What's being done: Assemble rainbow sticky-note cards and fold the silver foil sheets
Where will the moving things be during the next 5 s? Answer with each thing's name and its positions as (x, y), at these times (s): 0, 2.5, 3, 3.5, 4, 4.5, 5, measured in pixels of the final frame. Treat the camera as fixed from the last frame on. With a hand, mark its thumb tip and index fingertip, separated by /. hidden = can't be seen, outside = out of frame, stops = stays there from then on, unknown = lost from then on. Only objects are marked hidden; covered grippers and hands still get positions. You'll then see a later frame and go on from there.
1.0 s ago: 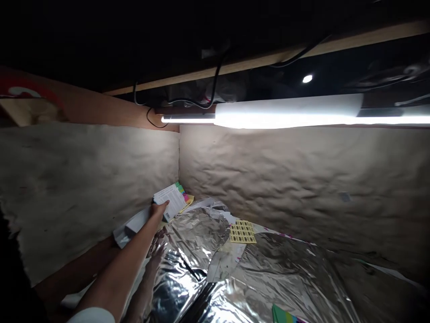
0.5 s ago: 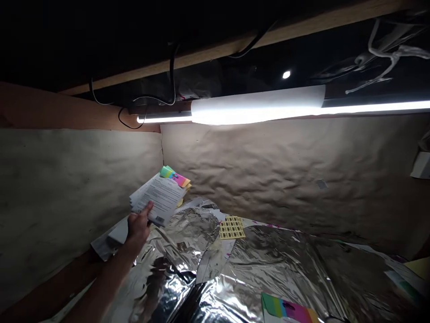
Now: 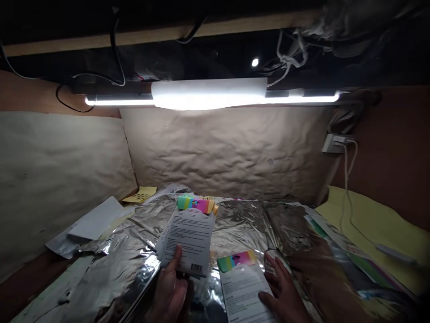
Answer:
stack of rainbow-topped card packs: (190, 237) (222, 250) (224, 256) (227, 261) (230, 267) (229, 276) (224, 274)
white paper strip: (187, 197) (187, 197) (185, 197) (200, 189) (252, 168) (269, 257) (261, 258)
left hand: (182, 246)/(181, 239) (224, 272)/(221, 244) unknown
right hand: (261, 288)/(262, 255) (194, 192)/(195, 193) (187, 189)/(188, 190) (217, 176)/(219, 175) (288, 157)/(290, 162) (230, 258)/(230, 262) (224, 278)/(219, 267)

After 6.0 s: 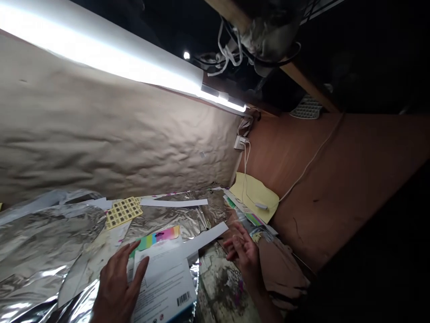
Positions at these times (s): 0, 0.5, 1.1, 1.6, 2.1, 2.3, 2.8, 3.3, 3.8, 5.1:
stack of rainbow-topped card packs: (163, 278) (164, 282) (141, 266) stops
silver foil sheet: (44, 247) (44, 247) (44, 247) outside outside outside stops
white sticker sheet: hidden hidden outside outside outside outside (59, 234) (66, 212) (46, 226) (58, 234)
left hand: (142, 259)/(138, 244) (144, 260)/(142, 244) (153, 263)/(145, 245) unknown
right hand: (234, 237)/(233, 225) (203, 245)/(198, 241) unknown

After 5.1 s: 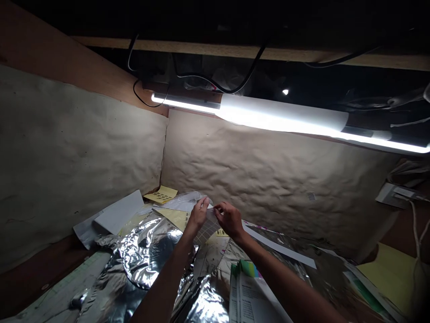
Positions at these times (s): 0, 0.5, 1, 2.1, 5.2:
stack of rainbow-topped card packs: (254, 296) (254, 296) (254, 296) outside hidden
white paper strip: hidden hidden outside hidden (357, 313)
white sticker sheet: (208, 223) (213, 221) (211, 229) (217, 231) (217, 231)
left hand: (208, 200)/(209, 197) (216, 208)/(212, 197) (252, 235)/(242, 223) unknown
right hand: (216, 210)/(213, 210) (224, 215)/(220, 215) (290, 313)/(279, 292) outside/(310, 313) outside

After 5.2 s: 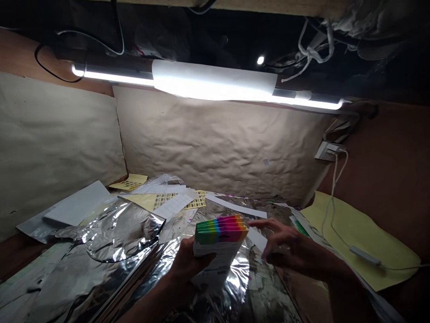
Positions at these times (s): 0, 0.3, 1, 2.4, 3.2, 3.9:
stack of rainbow-topped card packs: hidden (226, 256) (223, 258) (211, 247) (210, 237) (210, 236)
white paper strip: (255, 239) hidden hidden (223, 248) hidden hidden
right hand: (260, 257)/(260, 260) (247, 274)/(247, 275) (259, 290)/(257, 299) (229, 250)/(238, 257) (220, 244)/(219, 234) (222, 243)/(219, 232)

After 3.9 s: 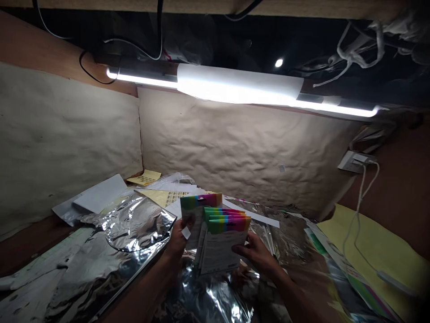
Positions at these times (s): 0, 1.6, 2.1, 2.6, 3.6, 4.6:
stack of rainbow-topped card packs: (222, 239) (219, 240) (222, 242) (222, 248) (216, 244) (217, 240)
left hand: (193, 216)/(198, 217) (187, 213)/(192, 214) (216, 254)/(213, 221) (219, 247)/(215, 236) (216, 234)/(211, 226) (217, 249)/(215, 235)
right hand: (233, 247)/(230, 235) (232, 247)/(230, 237) (234, 250)/(229, 233) (232, 254)/(227, 243) (238, 231)/(241, 223) (232, 240)/(232, 226)

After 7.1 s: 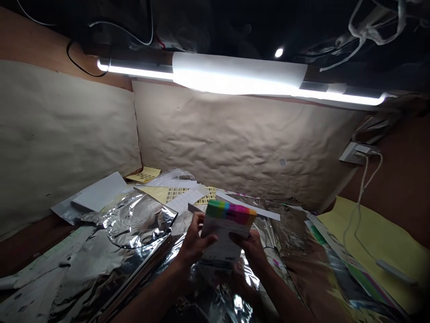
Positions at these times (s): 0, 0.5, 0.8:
white paper strip: (200, 213) (225, 224) (219, 230)

